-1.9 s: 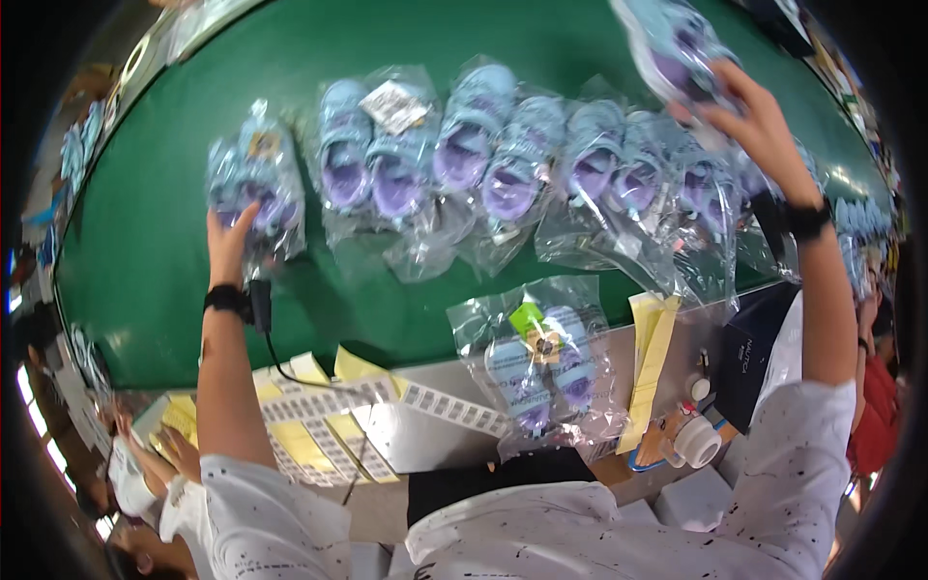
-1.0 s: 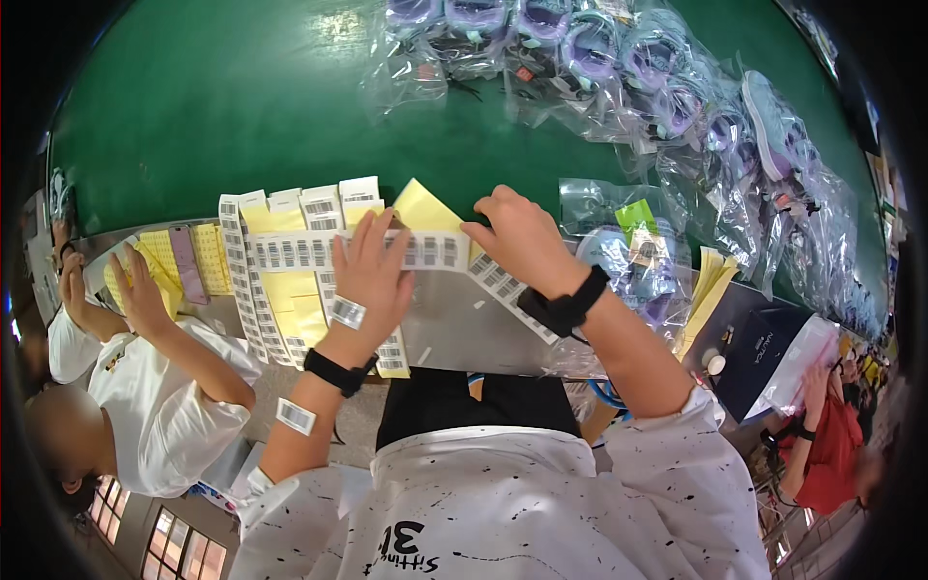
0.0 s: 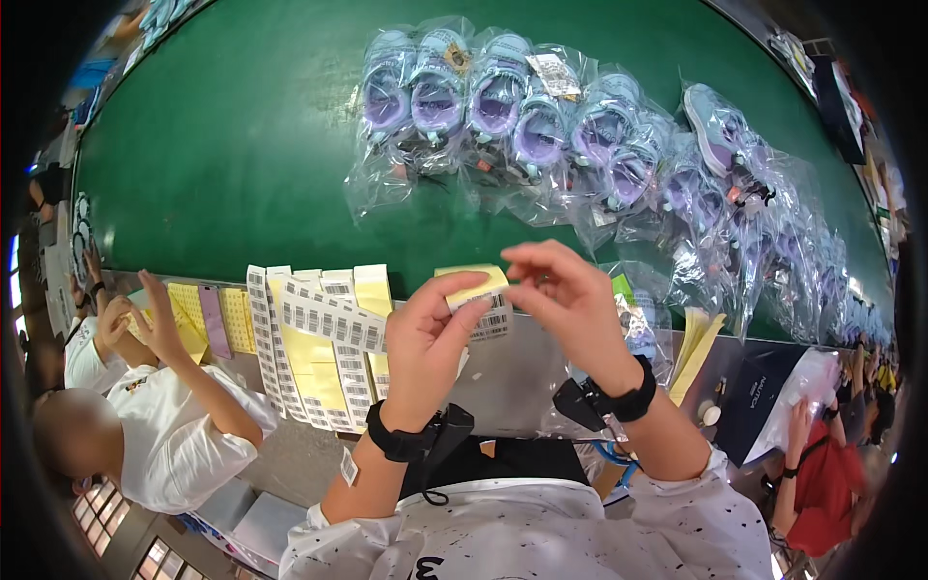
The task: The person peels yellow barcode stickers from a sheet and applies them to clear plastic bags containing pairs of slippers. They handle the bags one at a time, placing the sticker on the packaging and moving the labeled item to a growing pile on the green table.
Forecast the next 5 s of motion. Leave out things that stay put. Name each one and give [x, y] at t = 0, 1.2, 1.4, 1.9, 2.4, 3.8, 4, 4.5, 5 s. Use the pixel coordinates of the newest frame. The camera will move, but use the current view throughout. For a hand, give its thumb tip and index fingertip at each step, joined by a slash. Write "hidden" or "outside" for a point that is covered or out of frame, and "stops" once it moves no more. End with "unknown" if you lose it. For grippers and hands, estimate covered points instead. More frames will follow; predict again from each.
bagged pair of blue shoes: [413, 94] [413, 94] [297, 122] [222, 119] stops
bagged pair of blue shoes with white tag: [519, 113] [519, 113] [519, 113] [519, 113] [491, 100] [319, 104] stops
yellow-backed barcode sticker strip: [481, 302] [355, 302] [357, 297] [352, 294] [330, 289] [342, 299] [339, 292] [344, 299] [358, 294]
white barcode sticker: [476, 294] outside outside [310, 27] [268, 32] stops
left hand: [481, 307]/[482, 276] [349, 317]/[332, 274] [347, 313]/[331, 269] [341, 306]/[326, 264] [310, 299]/[304, 271] [339, 279]/[335, 255] [338, 283]/[332, 258] [338, 279]/[334, 254] [349, 285]/[345, 258]
right hand: [512, 287]/[509, 261] [341, 42]/outside [367, 52]/[396, 9] [358, 28]/[366, 25] [492, 82]/[511, 41] [350, 264]/[342, 243] [349, 263]/[334, 244] [353, 263]/[338, 241] [366, 265]/[360, 241]

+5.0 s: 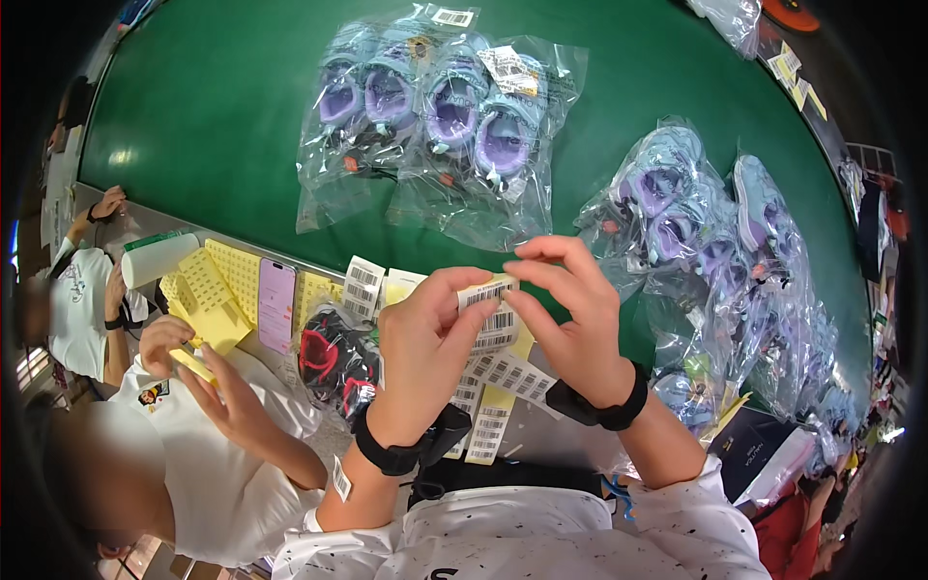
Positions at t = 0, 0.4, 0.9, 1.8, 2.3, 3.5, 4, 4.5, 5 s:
yellow-backed barcode sticker strip: [492, 319] [506, 328] [524, 333] [554, 340] [530, 324] [521, 339] [586, 347] [607, 368] [616, 347]
white barcode sticker: [484, 294] [499, 297] [523, 301] [562, 313] [609, 156] [601, 31] stops
white barcode sticker: hidden hidden hidden hidden hidden hidden hidden [682, 379] [664, 344]
left hand: [479, 307]/[477, 279] [493, 308]/[489, 277] [510, 310]/[508, 283] [547, 325]/[540, 284] [528, 318]/[508, 267] [508, 348]/[477, 292] [571, 344]/[568, 311] [608, 354]/[610, 335] [609, 342]/[601, 295]
right hand: [513, 296]/[519, 274] [531, 299]/[533, 280] [550, 300]/[553, 280] [578, 312]/[586, 302] [640, 164]/[642, 156] [683, 156]/[701, 121] [618, 282]/[619, 244] [635, 347]/[627, 337] [634, 326]/[640, 316]

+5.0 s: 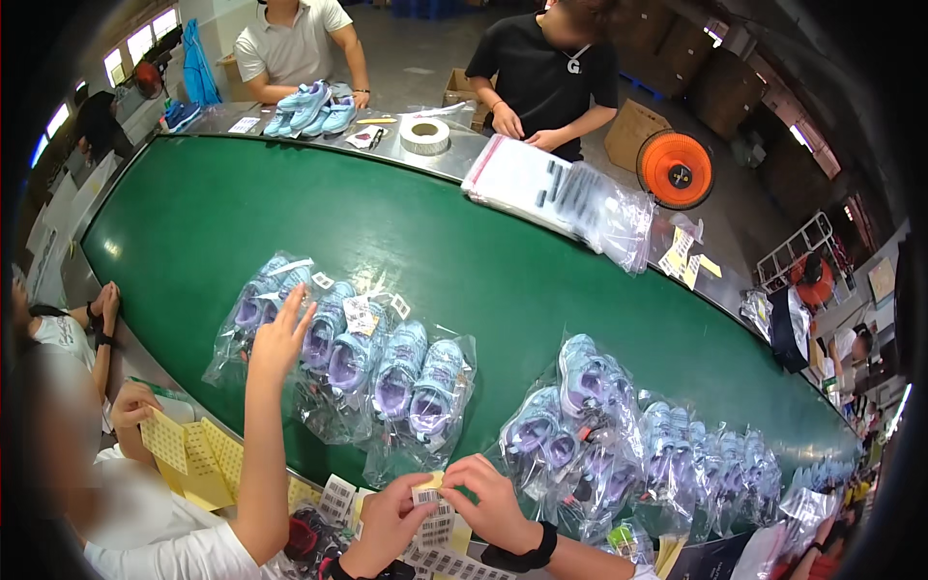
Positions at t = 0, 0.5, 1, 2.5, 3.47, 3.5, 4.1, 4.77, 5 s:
bagged pair of blue shoes: [541, 432] [541, 432] [541, 432] [541, 432] [471, 560] [471, 567] outside stops
bagged pair of blue shoes: [594, 380] [594, 380] [594, 380] [506, 577] outside stops
bagged pair of blue shoes: [609, 471] [609, 471] [609, 471] [609, 471] [609, 471] [609, 471] [563, 426] [536, 422] [536, 422]
yellow-backed barcode sticker strip: [432, 510] [417, 510] [418, 514] [412, 518] [370, 526] [382, 522] [532, 525] [567, 517] [540, 513]
white barcode sticker: [426, 494] [494, 309] [479, 328] [468, 335] stops
white barcode sticker: hidden hidden hidden hidden hidden hidden hidden [585, 504] [635, 371]
left hand: [431, 509]/[422, 479] [407, 508]/[393, 474] [403, 512]/[390, 478] [391, 505]/[375, 476] [351, 513]/[321, 478] [362, 511]/[334, 477] [522, 517]/[516, 495] [553, 514]/[543, 486] [540, 514]/[525, 483]
right hand: [439, 495]/[443, 488] [457, 358]/[497, 323] [488, 326]/[491, 326] outside outside outside [555, 455]/[562, 431] [586, 503]/[590, 495] [586, 403]/[610, 379]

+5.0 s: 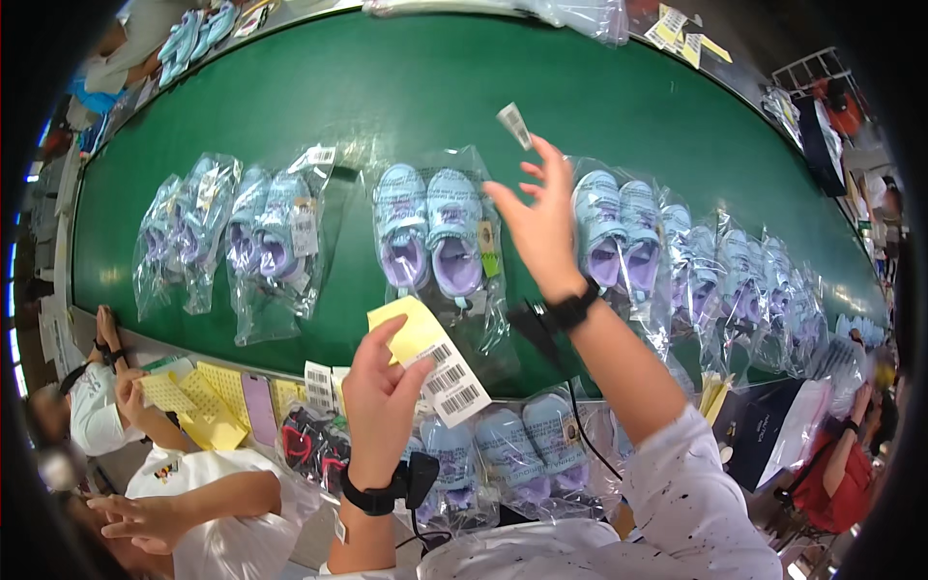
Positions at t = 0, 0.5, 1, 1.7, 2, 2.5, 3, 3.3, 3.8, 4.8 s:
yellow-backed barcode sticker strip: [431, 362] [430, 364] [442, 380] [558, 382] [580, 394] [580, 400] [546, 379] [554, 378] [558, 376] [681, 388]
white barcode sticker: [513, 125] [511, 141] [541, 171] stops
white barcode sticker: hidden hidden hidden [584, 365] [610, 381] [601, 380] [623, 207] [614, 191] [643, 197] [643, 197]
left hand: [427, 364]/[404, 322] [431, 372]/[406, 332] [431, 384]/[395, 337] [548, 375]/[546, 342] [571, 384]/[571, 359] [571, 387]/[565, 352] [546, 380]/[527, 340] [555, 381]/[536, 339] [554, 390]/[540, 354] [674, 380]/[673, 358]
right hand: [493, 192]/[521, 151] [521, 144]/[524, 139] [557, 144]/[575, 109] [580, 349]/[575, 328] [603, 375]/[606, 363] [594, 378]/[603, 371] [600, 206]/[602, 207] [594, 187]/[596, 187] [685, 270]/[701, 242] [699, 377]/[702, 371]

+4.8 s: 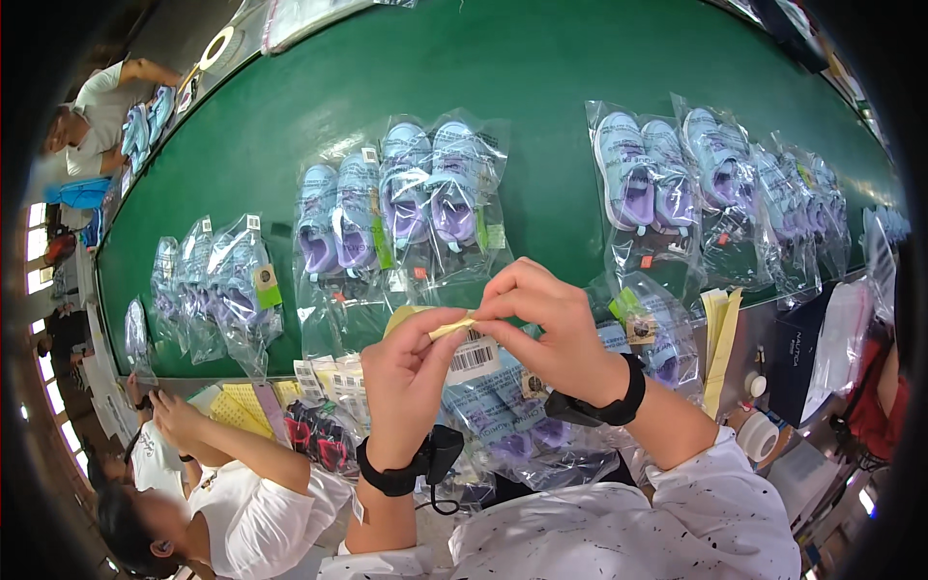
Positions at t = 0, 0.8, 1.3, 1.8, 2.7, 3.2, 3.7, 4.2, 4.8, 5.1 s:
bagged pair of blue shoes: [644, 174] [644, 174] [644, 174] [551, 158] [528, 166] stops
yellow-backed barcode sticker strip: [461, 345] [467, 329] [478, 325] [536, 303] [597, 297] [581, 289] [563, 287] [578, 322] [489, 497] hidden
white barcode sticker: [457, 331] [493, 114] stops
white barcode sticker: hidden [467, 351] [489, 347] [533, 307] [589, 306] [578, 305] [615, 110] [566, 122] [549, 123] [549, 123]
left hand: [456, 334]/[455, 308] [460, 351]/[436, 304] [476, 341]/[449, 295] [530, 310]/[519, 280] [603, 311]/[590, 276] [592, 312]/[575, 271] [569, 317]/[551, 271] [587, 343]/[574, 309] [488, 504]/[494, 505] [489, 480]/[496, 484]
right hand: [485, 328]/[488, 319] [498, 115]/[497, 121] [572, 126]/[583, 82] [579, 196]/[579, 156] [623, 297]/[630, 289] [609, 295]/[620, 288] [627, 112]/[622, 116] [572, 114]/[575, 116] [553, 271]/[540, 261] [446, 355]/[443, 343]

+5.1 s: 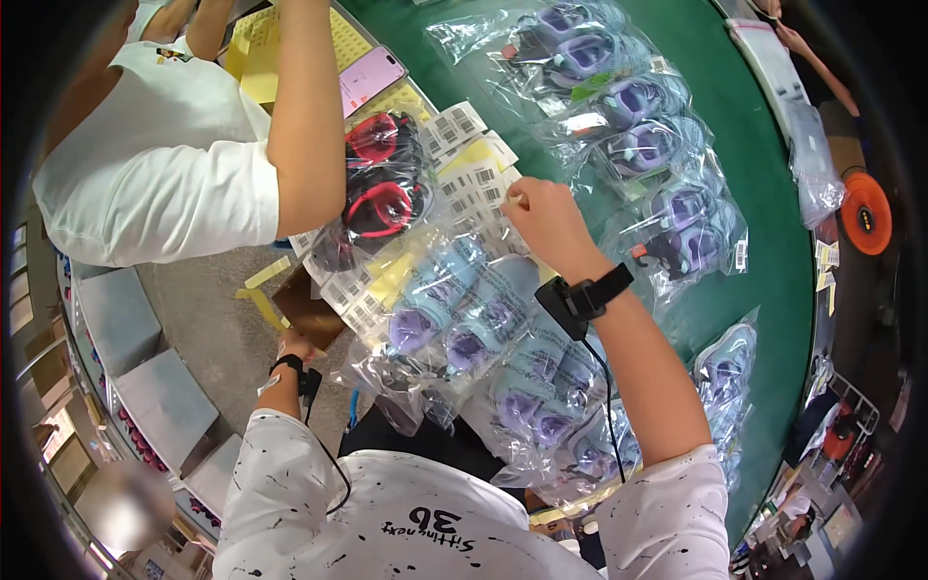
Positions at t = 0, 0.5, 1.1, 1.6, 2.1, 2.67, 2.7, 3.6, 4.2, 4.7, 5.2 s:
bagged pair of blue shoes: [736, 429] [736, 429] [736, 429] [736, 429] [736, 429] [736, 429] [736, 429] [736, 429] [736, 429] [725, 412] [758, 408]
yellow-backed barcode sticker strip: [493, 196] [464, 191] [467, 192] [878, 322] [772, 498] [730, 508] [717, 497] [716, 449] [721, 455] [712, 472] [750, 496]
white barcode sticker: hidden hidden hidden hidden [727, 454] [693, 470] [710, 483] [764, 309] [753, 295] [769, 317] [769, 317]
left hand: [308, 333]/[308, 343] [334, 338]/[335, 344] [341, 338]/[339, 335] [418, 364]/[434, 332] [692, 444]/[708, 431] [669, 463]/[685, 437] [669, 459]/[686, 432] [663, 408]/[675, 386] [670, 422]/[680, 401] [659, 440]/[671, 413] [702, 448]/[710, 435]
right hand: [507, 211]/[513, 203] [500, 209]/[511, 213] [515, 188]/[527, 200] [717, 275]/[704, 302] [709, 455]/[714, 453] [695, 474]/[700, 473] [700, 473]/[704, 471] [742, 292]/[738, 293] [730, 276]/[736, 283] [686, 428]/[717, 416] [710, 457]/[716, 450]

